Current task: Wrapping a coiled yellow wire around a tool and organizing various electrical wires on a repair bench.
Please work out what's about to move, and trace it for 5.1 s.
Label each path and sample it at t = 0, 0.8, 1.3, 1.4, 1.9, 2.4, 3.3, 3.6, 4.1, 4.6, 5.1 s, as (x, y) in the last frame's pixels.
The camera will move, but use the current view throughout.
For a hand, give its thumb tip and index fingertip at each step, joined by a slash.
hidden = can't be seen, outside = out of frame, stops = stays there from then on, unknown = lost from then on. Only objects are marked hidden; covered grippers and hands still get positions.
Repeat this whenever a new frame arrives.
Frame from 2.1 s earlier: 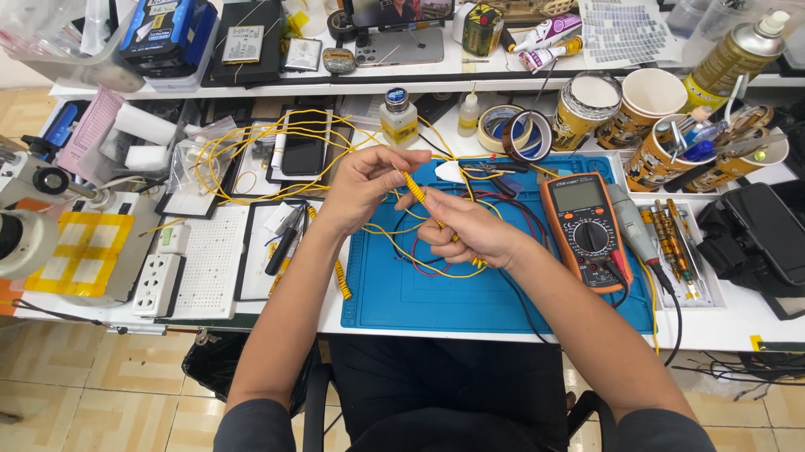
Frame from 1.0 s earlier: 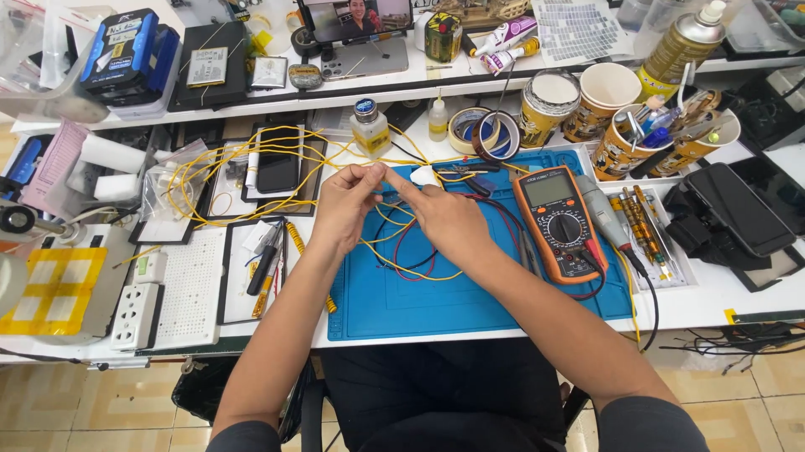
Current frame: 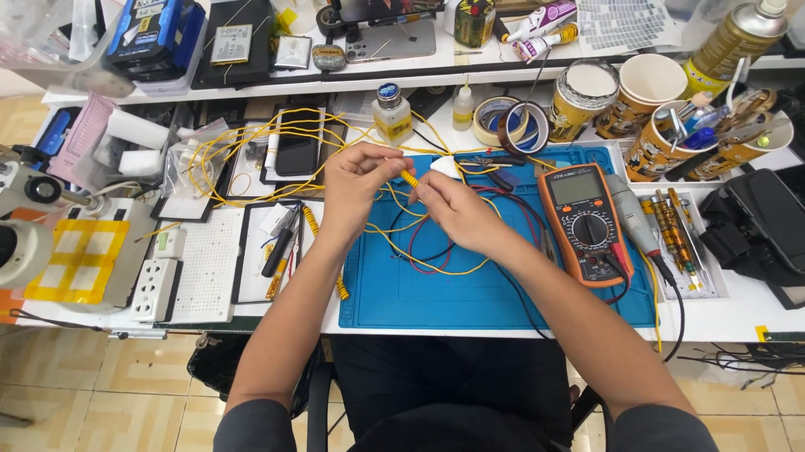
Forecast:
yellow wire coiled around a thin stick: (423, 191) (430, 206) (433, 216) (433, 218) (426, 192) (424, 182) (423, 184) (428, 192) (437, 192) stops
left hand: (408, 160)/(402, 149) (387, 152)/(407, 163) (404, 181)/(409, 144) (402, 185)/(409, 172) (407, 169)/(408, 164) (407, 153)/(408, 153) (407, 155)/(399, 160) (417, 171)/(413, 149) (425, 170)/(422, 157) (431, 178)/(425, 168) (431, 178)/(422, 170)
right hand: (419, 185)/(412, 201) (423, 180)/(408, 184) (425, 191)/(415, 219) (423, 191)/(423, 225) (424, 183)/(424, 213) (419, 187)/(434, 192) (419, 187)/(429, 196) (425, 169)/(432, 204) (417, 190)/(430, 192) (421, 198)/(419, 190) (432, 204)/(429, 175)

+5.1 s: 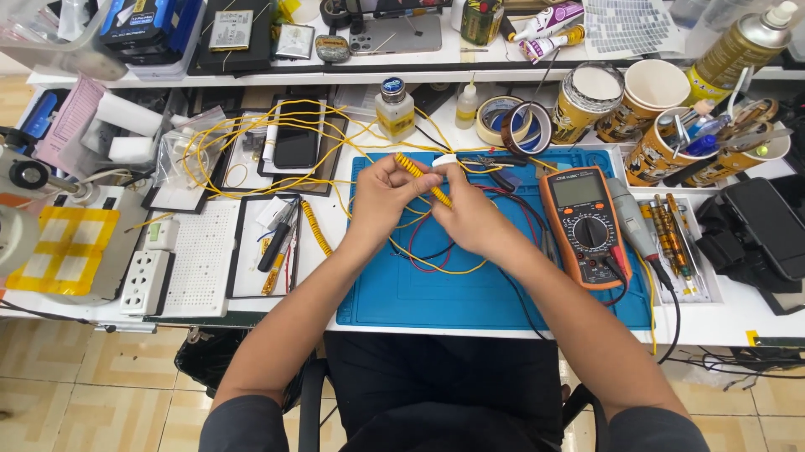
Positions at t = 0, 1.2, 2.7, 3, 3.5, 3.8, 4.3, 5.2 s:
yellow wire coiled around a thin stick: (441, 196) (382, 144) (463, 157) (450, 152) (393, 156) (420, 167) (459, 139) (435, 155)
left hand: (436, 177)/(428, 168) (374, 127)/(360, 115) (442, 185)/(454, 177) (425, 172)/(420, 162) (360, 123)/(361, 117) (376, 130)/(382, 134) (414, 167)/(408, 133) (393, 140)/(394, 133)
right hand: (436, 202)/(433, 173) (441, 177)/(430, 173) (485, 129)/(473, 114) (446, 159)/(434, 178) (430, 183)/(419, 163) (467, 147)/(455, 140) (544, 111)/(528, 102) (466, 148)/(457, 151)

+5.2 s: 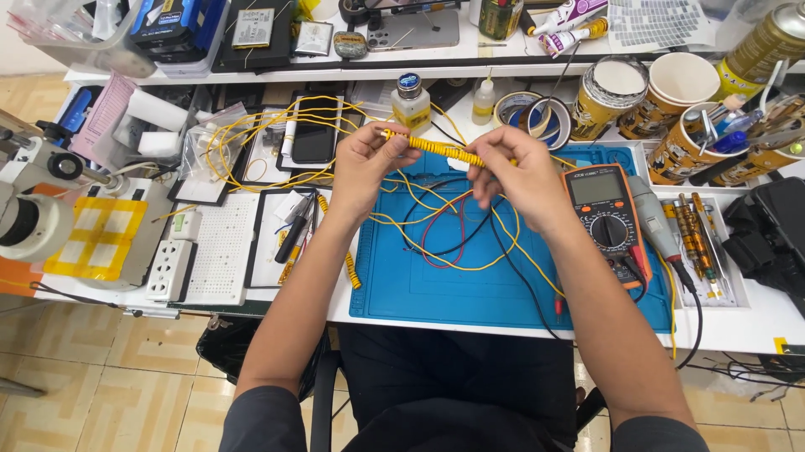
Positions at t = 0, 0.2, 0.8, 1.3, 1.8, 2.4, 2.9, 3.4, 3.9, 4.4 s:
yellow wire coiled around a thin stick: (448, 151) (445, 168) (449, 163) (453, 176) (459, 164) (452, 177) (450, 183) (456, 181) (452, 185) (444, 189)
left hand: (406, 136)/(408, 128) (413, 145)/(414, 139) (411, 138)/(407, 133) (437, 166)/(427, 165) (445, 175)/(438, 154) (431, 173)/(432, 160) (434, 166)/(412, 188) (435, 178)/(437, 159) (435, 179)/(434, 171) (427, 167)/(410, 199)
right hand: (479, 144)/(470, 147) (461, 157)/(451, 171) (461, 177)/(450, 157) (449, 180)/(446, 175) (461, 166)/(440, 147) (458, 180)/(438, 166) (451, 187)/(425, 168) (456, 177)/(431, 166) (452, 181)/(430, 181) (445, 192)/(433, 184)

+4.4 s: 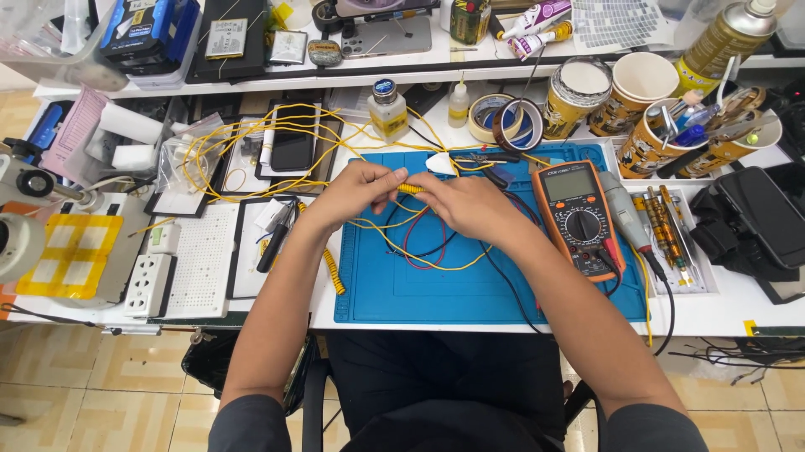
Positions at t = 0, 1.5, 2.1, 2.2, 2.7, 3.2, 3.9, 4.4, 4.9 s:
yellow wire coiled around a thin stick: (423, 192) (422, 182) (426, 190) (430, 202) (435, 210) (423, 206) (417, 194) (409, 199) (415, 218)
left hand: (405, 171)/(390, 203) (403, 161)/(391, 153) (407, 186)/(407, 151) (402, 196)/(404, 178) (407, 190)/(402, 187) (406, 172)/(387, 201) (409, 167)/(392, 123) (407, 164)/(386, 152) (381, 179)/(383, 137)
right hand: (423, 194)/(412, 187) (423, 182)/(413, 172) (426, 179)/(402, 187) (424, 190)/(402, 204) (423, 191)/(403, 211) (418, 190)/(410, 216) (417, 185)/(411, 202) (411, 190)/(393, 201) (412, 204)/(382, 198)

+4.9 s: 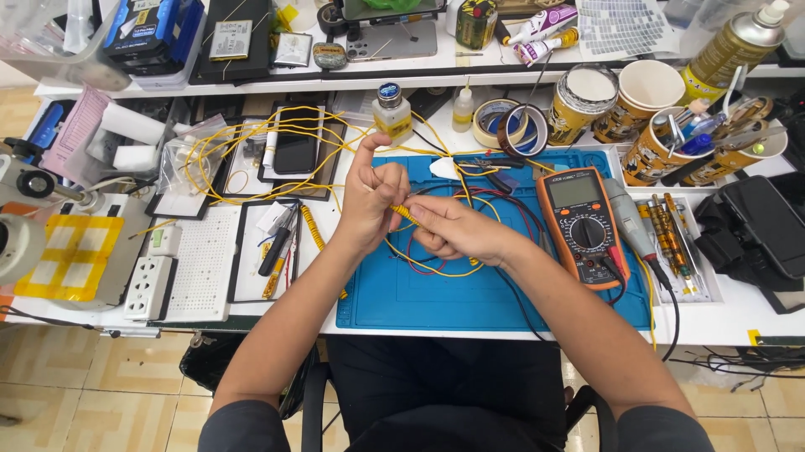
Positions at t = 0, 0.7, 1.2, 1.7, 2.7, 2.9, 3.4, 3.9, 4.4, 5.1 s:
yellow wire coiled around a thin stick: (420, 223) (430, 229) (432, 186) (434, 175) (425, 192) (427, 185) (424, 186) (423, 187) (422, 186) (426, 179)
left hand: (387, 184)/(389, 141) (402, 213)/(401, 182) (410, 165)/(403, 140) (411, 161)/(399, 129) (414, 168)/(404, 173) (409, 157)/(404, 172) (403, 158)/(399, 164) (404, 162)/(398, 164) (402, 161)/(391, 172) (406, 164)/(400, 156)
right hand: (417, 209)/(386, 202) (423, 209)/(405, 232) (427, 185)/(425, 191) (438, 172)/(433, 190) (428, 182)/(427, 208) (425, 188)/(437, 198) (425, 186)/(432, 193) (422, 192)/(433, 199) (422, 193)/(415, 177) (430, 177)/(418, 184)

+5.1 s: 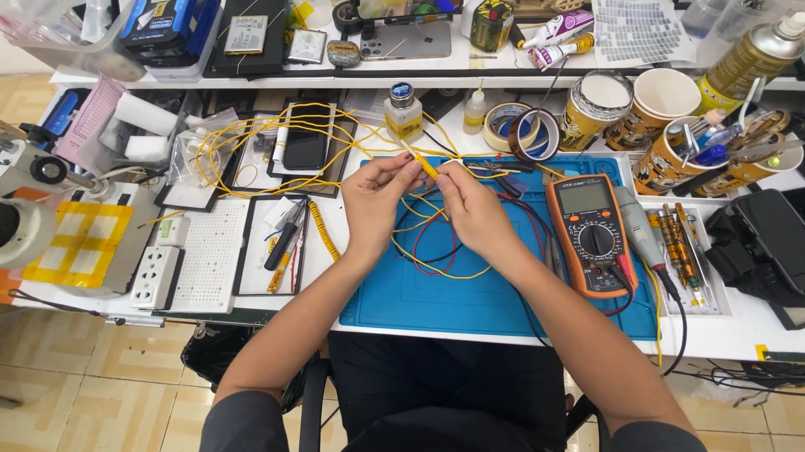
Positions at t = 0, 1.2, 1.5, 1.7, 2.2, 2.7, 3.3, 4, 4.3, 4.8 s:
yellow wire coiled around a thin stick: (436, 178) (450, 224) (442, 209) (434, 190) stops
left hand: (417, 163)/(412, 155) (428, 203)/(414, 199) (422, 190)/(383, 164) (419, 171)/(388, 152) (416, 163)/(401, 160) (413, 162)/(398, 168) (414, 163)/(416, 157) (419, 160)/(406, 164) (416, 159)/(409, 156) (416, 160)/(409, 168)
right hand: (441, 177)/(428, 183) (442, 203)/(442, 231) (437, 188)/(435, 219) (435, 187)/(439, 199) (433, 191)/(442, 195) (428, 195)/(432, 190) (436, 183)/(417, 186) (433, 186)/(439, 193) (431, 189)/(438, 195) (427, 196)/(438, 198)

